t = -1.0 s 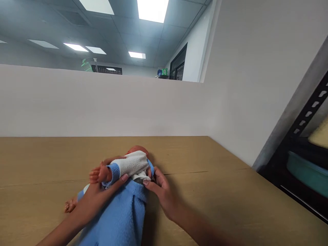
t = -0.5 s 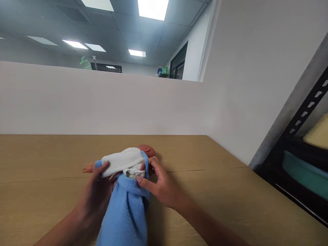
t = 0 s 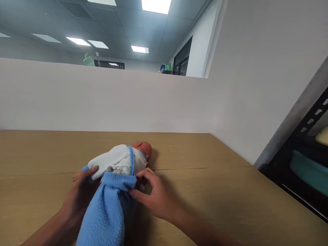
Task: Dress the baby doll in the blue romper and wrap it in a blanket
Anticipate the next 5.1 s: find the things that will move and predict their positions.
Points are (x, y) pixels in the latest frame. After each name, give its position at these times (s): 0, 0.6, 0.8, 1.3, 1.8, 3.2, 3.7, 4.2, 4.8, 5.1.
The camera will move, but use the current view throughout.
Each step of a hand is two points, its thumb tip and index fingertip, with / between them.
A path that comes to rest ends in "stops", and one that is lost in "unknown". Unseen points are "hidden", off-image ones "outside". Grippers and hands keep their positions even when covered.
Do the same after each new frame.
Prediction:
baby doll in white top: (122, 163) (123, 161) (124, 161) (126, 158) (128, 157) hidden (126, 158) stops
blue fleece romper: (107, 210) (112, 210) (111, 212) (112, 210) (110, 198) hidden (105, 197) (101, 197) (102, 202) (102, 203)
left hand: (106, 167)/(110, 161) (100, 170)/(101, 160) (107, 171)/(113, 162) (119, 168)/(118, 171) (109, 159)/(107, 163) unknown
right hand: (127, 194)/(134, 182) (134, 176)/(136, 172) (131, 179)/(128, 177) (133, 174)/(131, 160) (138, 186)/(142, 182) (147, 177)/(147, 177) (140, 198)/(140, 190) (138, 188)/(135, 192) (140, 185)/(134, 182) (136, 193)/(135, 199)

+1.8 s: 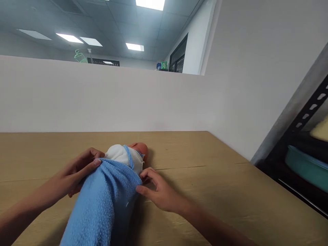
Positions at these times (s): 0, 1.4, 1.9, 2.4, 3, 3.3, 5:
baby doll in white top: (124, 158) hidden (122, 159) (125, 160) (123, 159) (123, 159) (116, 158)
blue fleece romper: (104, 204) hidden (100, 202) (94, 203) (95, 208) (96, 210) (107, 215)
right hand: (135, 189)/(139, 184) (145, 178)/(145, 179) (138, 201)/(137, 192) (135, 191)/(133, 195) (138, 187)/(131, 184) (133, 196)/(132, 202) unknown

